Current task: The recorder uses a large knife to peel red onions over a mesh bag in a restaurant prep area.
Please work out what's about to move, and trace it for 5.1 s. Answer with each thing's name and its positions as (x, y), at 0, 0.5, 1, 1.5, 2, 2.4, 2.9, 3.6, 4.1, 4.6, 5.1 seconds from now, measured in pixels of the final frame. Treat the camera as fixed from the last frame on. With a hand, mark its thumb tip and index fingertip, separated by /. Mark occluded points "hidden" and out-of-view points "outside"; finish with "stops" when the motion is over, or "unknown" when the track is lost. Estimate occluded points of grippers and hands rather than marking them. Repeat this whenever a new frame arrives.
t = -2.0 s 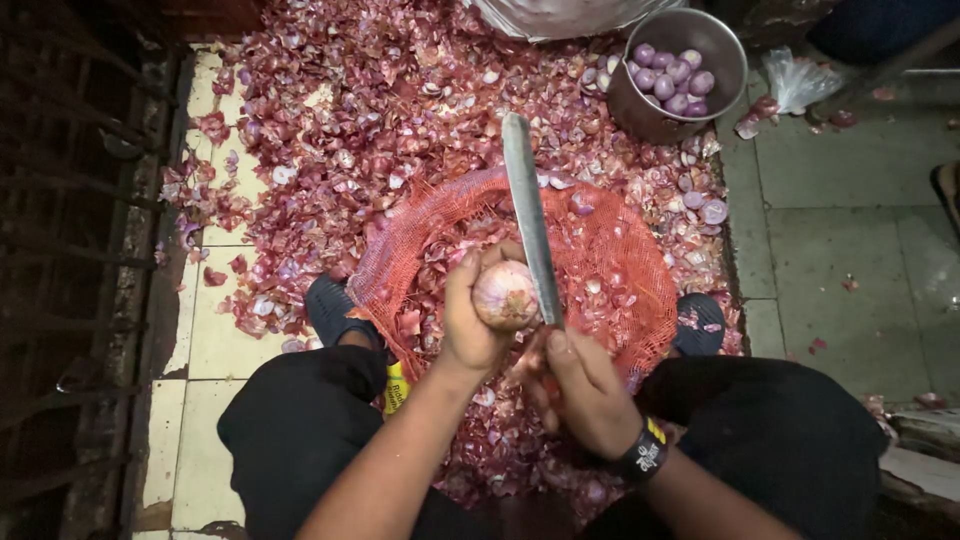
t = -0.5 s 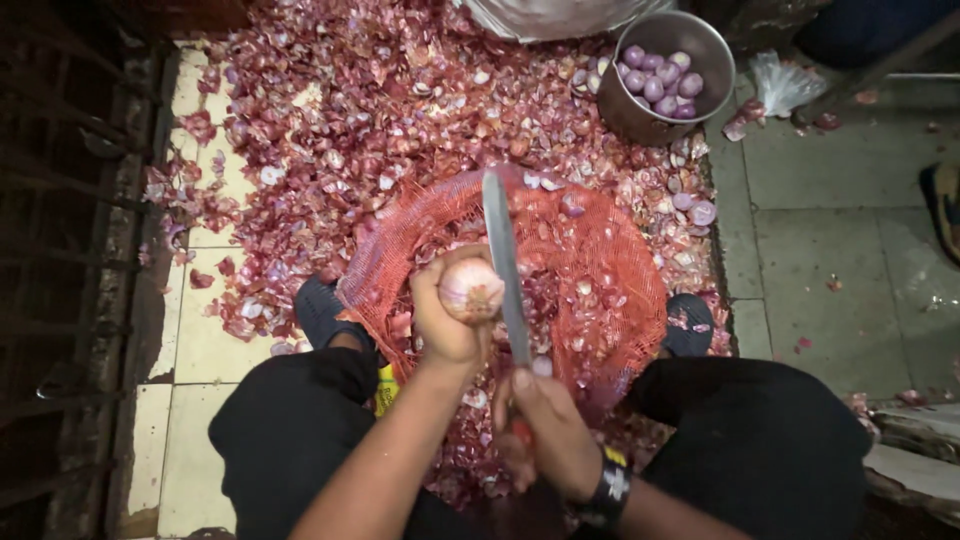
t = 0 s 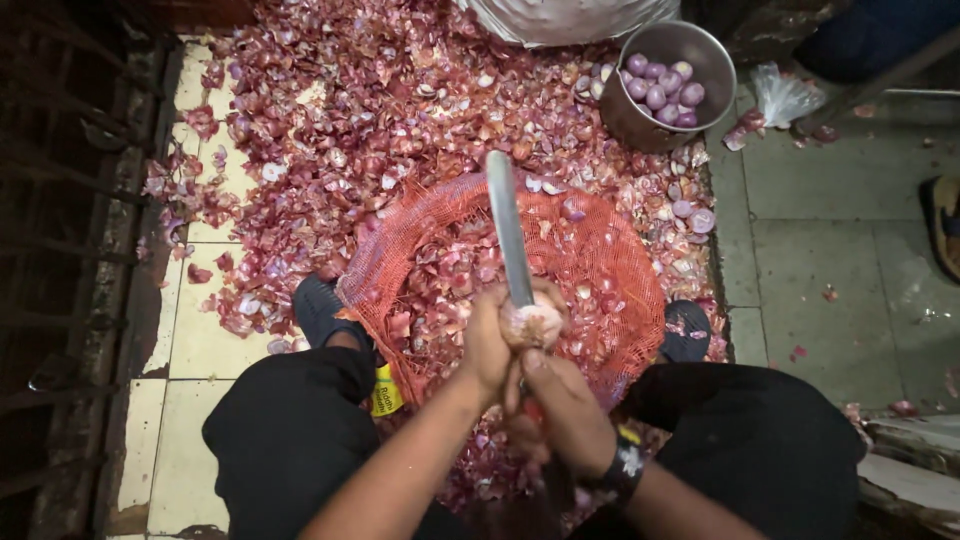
large kitchen knife: (518, 280) (511, 273) (571, 378) (546, 280) (608, 228) (549, 244) (544, 243) (589, 241) (624, 239) (765, 179) (734, 205)
red onion: (531, 320) (527, 305) (519, 281) (520, 278) (538, 278) (546, 294) (547, 303) (548, 286) (550, 302) (553, 308) (557, 300)
left hand: (504, 280)/(552, 297) (486, 261)/(538, 275) (488, 260)/(521, 250) (522, 275)/(523, 251) (528, 281)/(526, 259) (547, 297)/(536, 287) (565, 320)/(544, 290) (529, 280)/(538, 271) (557, 324)/(552, 282) (560, 313)/(564, 289) (567, 322)/(545, 283)
right hand: (532, 355)/(514, 405) (532, 352)/(517, 408) (531, 415)/(547, 354) (544, 372)/(558, 335) (579, 320)/(585, 301) (579, 314)/(574, 322) (577, 312)/(564, 320) (591, 305)/(589, 299) (568, 336)/(579, 283) (639, 279)/(640, 287) (603, 286)/(626, 278)

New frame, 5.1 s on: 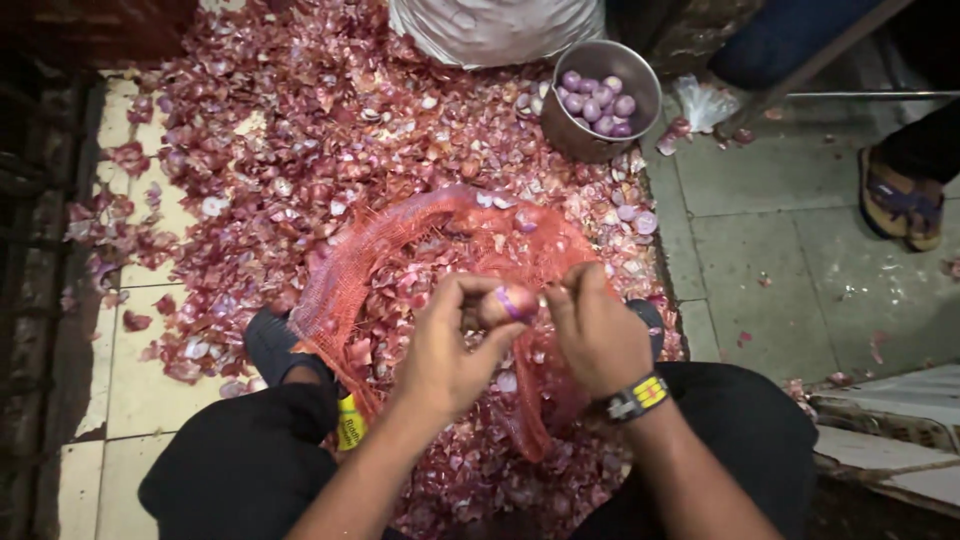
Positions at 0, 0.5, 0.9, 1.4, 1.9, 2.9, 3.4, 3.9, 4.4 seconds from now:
large kitchen knife: (667, 203) (645, 224) (480, 258) (617, 229) (480, 260) (522, 236) (600, 210) (532, 234) (481, 278)
red onion: (509, 306) (502, 298) (497, 294) (507, 303) (483, 289) (509, 292) (479, 285) (496, 298) (449, 308)
left hand: (520, 327)/(496, 290) (506, 320)/(492, 264) (510, 312)/(481, 282) (518, 327)/(510, 279) (499, 307)/(478, 268) (520, 310)/(493, 277) (481, 289)/(471, 248) (499, 296)/(489, 259) (379, 267)/(459, 273)
right hand: (553, 288)/(574, 279) (584, 286)/(606, 257) (535, 312)/(551, 288) (557, 298)/(559, 300) (535, 316)/(549, 279) (553, 284)/(560, 274) (562, 294)/(572, 289) (557, 306)/(536, 316) (516, 348)/(495, 391)

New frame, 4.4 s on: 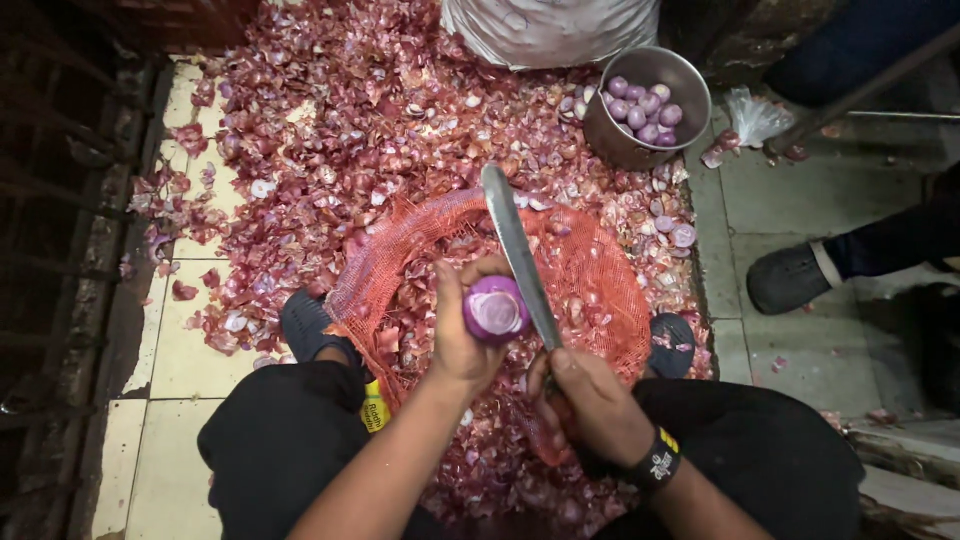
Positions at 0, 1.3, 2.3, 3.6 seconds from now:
large kitchen knife: (528, 282) (505, 296) (529, 292) (702, 286)
red onion: (495, 309) (491, 325) (508, 341) hidden
left hand: (432, 264)/(506, 275) (475, 281)/(507, 295) (495, 311)/(515, 334) (473, 356)/(458, 352)
right hand: (559, 354)/(534, 394) (527, 367)/(506, 417) (529, 384)/(531, 374) (652, 420)/(646, 409)

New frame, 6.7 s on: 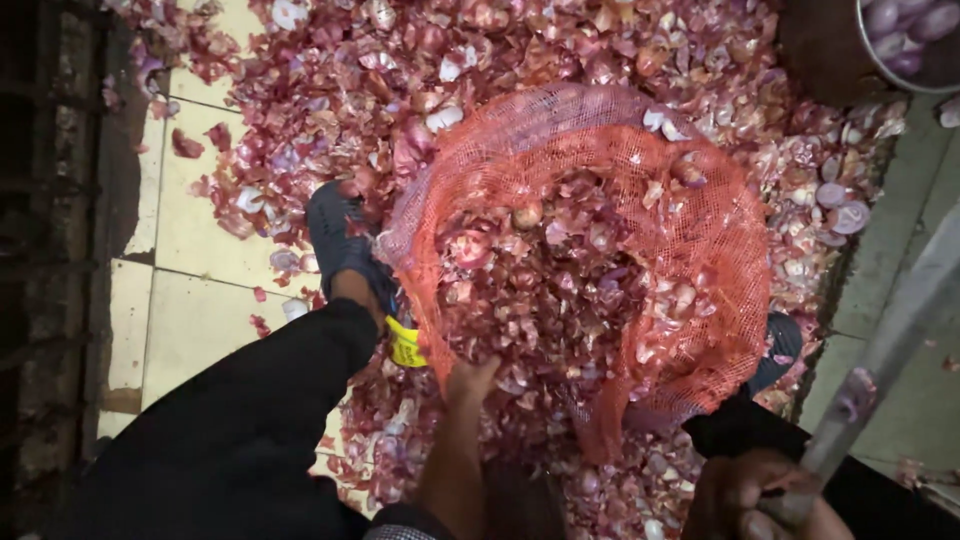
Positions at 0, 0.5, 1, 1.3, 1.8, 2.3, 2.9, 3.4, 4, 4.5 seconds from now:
large kitchen knife: (878, 368) (873, 380) outside outside (799, 444) (858, 460) (930, 503) outside outside outside
red onion: hidden hidden hidden hidden (585, 376) outside (690, 520) (676, 509) outside outside
left hand: (498, 362)/(473, 363) (524, 358)/(513, 339) (522, 388)/(514, 336) (546, 368)/(522, 330) (600, 364)/(598, 349) outside (704, 493)/(702, 470) (672, 454)/(700, 474) outside outside
right hand: (757, 531)/(753, 516) outside/(729, 533) outside outside outside/(738, 514) outside/(705, 531) outside outside outside outside

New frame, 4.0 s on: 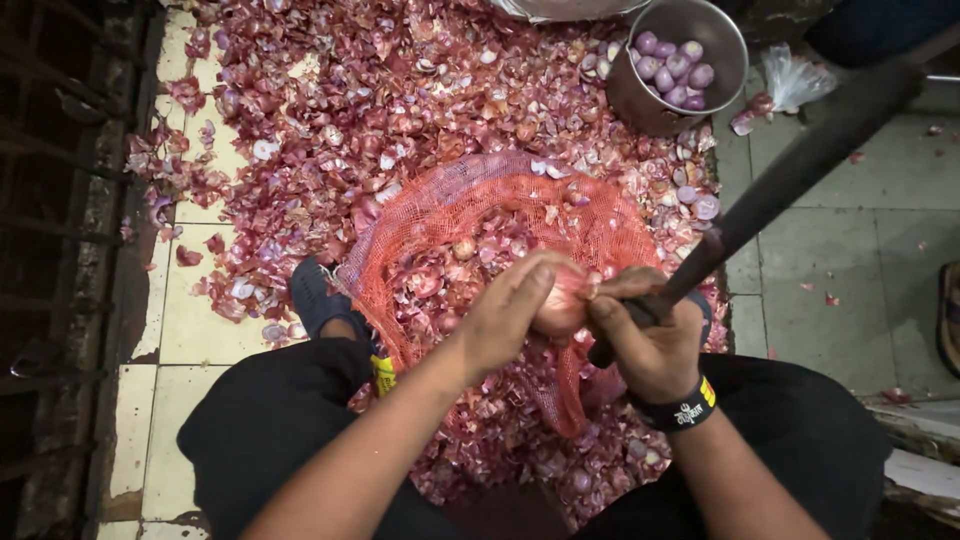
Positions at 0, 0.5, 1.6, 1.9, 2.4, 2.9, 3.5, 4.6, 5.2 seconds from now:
large kitchen knife: (735, 228) (756, 191) (602, 224) (620, 233) (642, 191) (601, 210) hidden (553, 347) (626, 321)
red onion: (555, 299) (528, 290) (554, 278) (550, 261) (569, 292) (550, 258) (565, 280) (560, 260) (583, 282)
left hand: (548, 269)/(578, 277) (510, 250)/(562, 267) (568, 275)/(558, 245) (533, 239)/(538, 223) (580, 311)/(576, 263) (529, 241)/(545, 221) (533, 242)/(566, 243) (559, 255)/(551, 236) (552, 262)/(577, 253)
right hand: (600, 302)/(603, 296) (643, 268)/(659, 257) (586, 302)/(594, 294) (576, 320)/(584, 289) (602, 296)/(606, 282) (590, 302)/(600, 255) (585, 310)/(595, 301) (564, 344)/(580, 324) (603, 302)/(619, 277)

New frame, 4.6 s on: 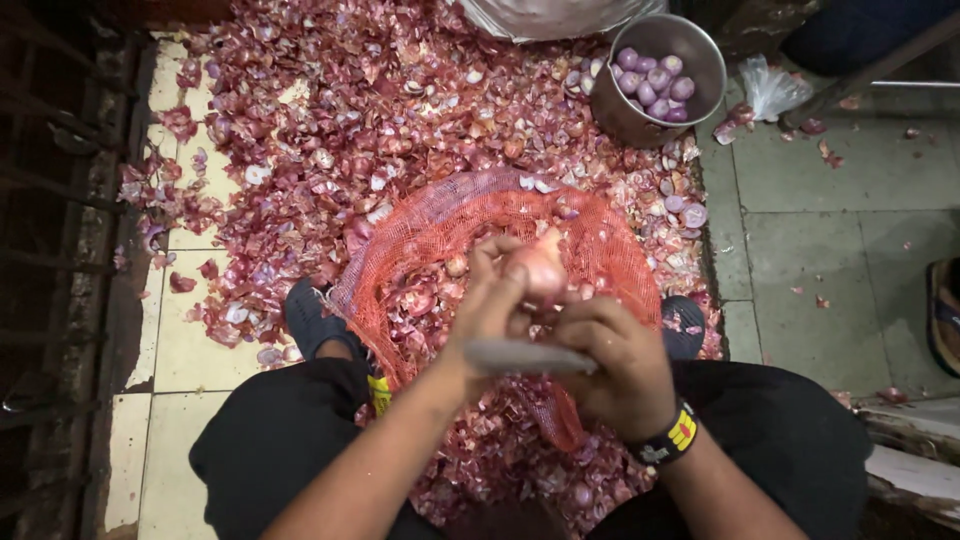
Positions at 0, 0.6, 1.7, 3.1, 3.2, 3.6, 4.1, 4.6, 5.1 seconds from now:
large kitchen knife: (533, 359) (601, 328) (650, 208) (529, 254) (516, 282) (503, 322) (507, 289) (494, 292) (399, 322)
red onion: (535, 272) (559, 292) (556, 303) (486, 282) (468, 275) (460, 280) (487, 283) (482, 276) (523, 301)
left hand: (533, 267)/(526, 248) (527, 274)/(552, 264) (524, 269)/(560, 269) (443, 242)/(514, 252) (432, 242)/(502, 245) (427, 250)/(493, 241) (461, 255)/(523, 265) (458, 240)/(518, 259) (498, 252)/(545, 278)
right hand: (544, 354)/(556, 334) (578, 311)/(592, 286) (565, 323)/(571, 272) (543, 336)/(502, 385) (531, 364)/(491, 413) (517, 383)/(479, 437) (519, 358)/(486, 413) (518, 360)/(496, 421) (479, 399)/(477, 435)

